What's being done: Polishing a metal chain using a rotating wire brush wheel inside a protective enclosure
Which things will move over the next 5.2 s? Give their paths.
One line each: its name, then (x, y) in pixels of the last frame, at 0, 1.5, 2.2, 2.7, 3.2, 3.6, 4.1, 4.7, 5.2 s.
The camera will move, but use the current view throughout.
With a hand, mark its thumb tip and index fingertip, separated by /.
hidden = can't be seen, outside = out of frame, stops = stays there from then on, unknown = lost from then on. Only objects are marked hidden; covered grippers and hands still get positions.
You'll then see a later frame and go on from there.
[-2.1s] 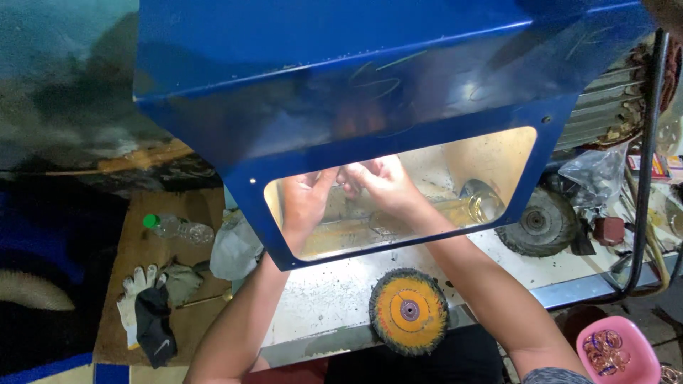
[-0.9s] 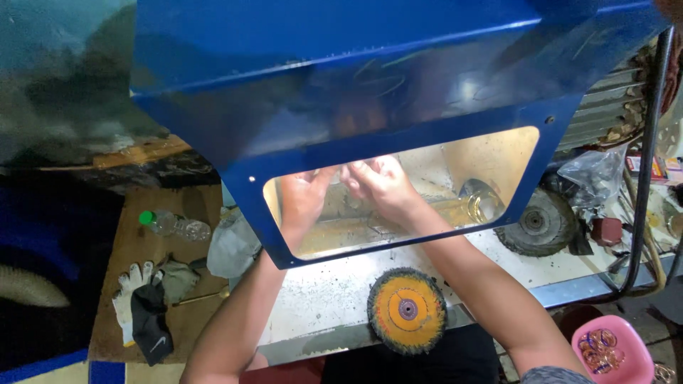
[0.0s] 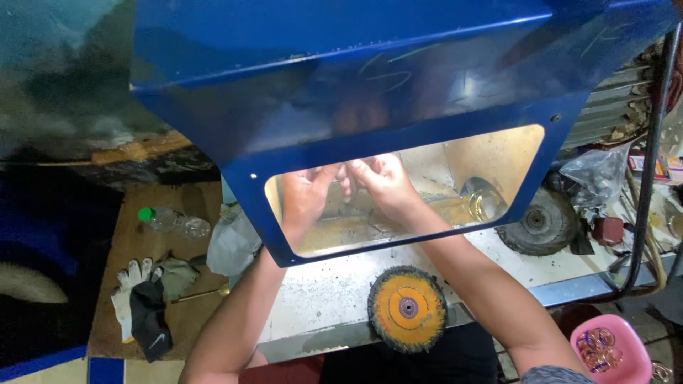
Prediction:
left hand: (346, 161)/(348, 164) (337, 160)/(339, 162) (336, 160)/(340, 159) (333, 161)/(337, 160) (333, 162)/(335, 164) (338, 161)/(338, 165) (337, 158)/(342, 159) (339, 158)/(339, 154) (336, 164)/(334, 152)
right hand: (338, 158)/(339, 181) (340, 160)/(337, 174) (337, 163)/(333, 179) (344, 167)/(336, 163) (349, 160)/(342, 160) (349, 160)/(339, 159) (338, 165)/(334, 176) (347, 159)/(347, 182) (347, 163)/(344, 179)

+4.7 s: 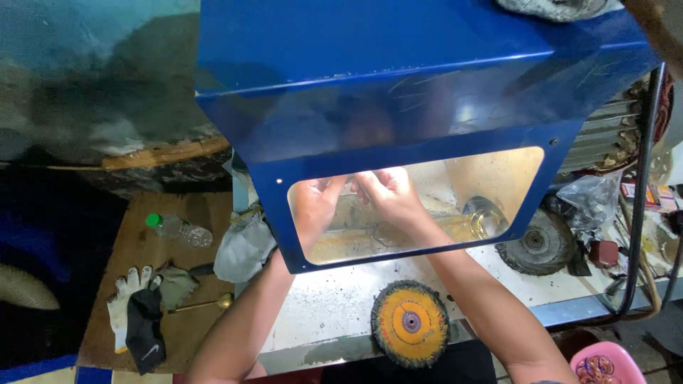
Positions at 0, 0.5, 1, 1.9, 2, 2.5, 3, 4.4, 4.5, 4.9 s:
right hand: (358, 171)/(356, 193) (358, 175)/(354, 190) (360, 173)/(355, 180) (356, 175)/(351, 183) (356, 176)/(351, 187) (354, 181)/(351, 190) (356, 176)/(351, 179) (352, 175)/(352, 201) (353, 172)/(350, 196) (347, 177)/(345, 185)

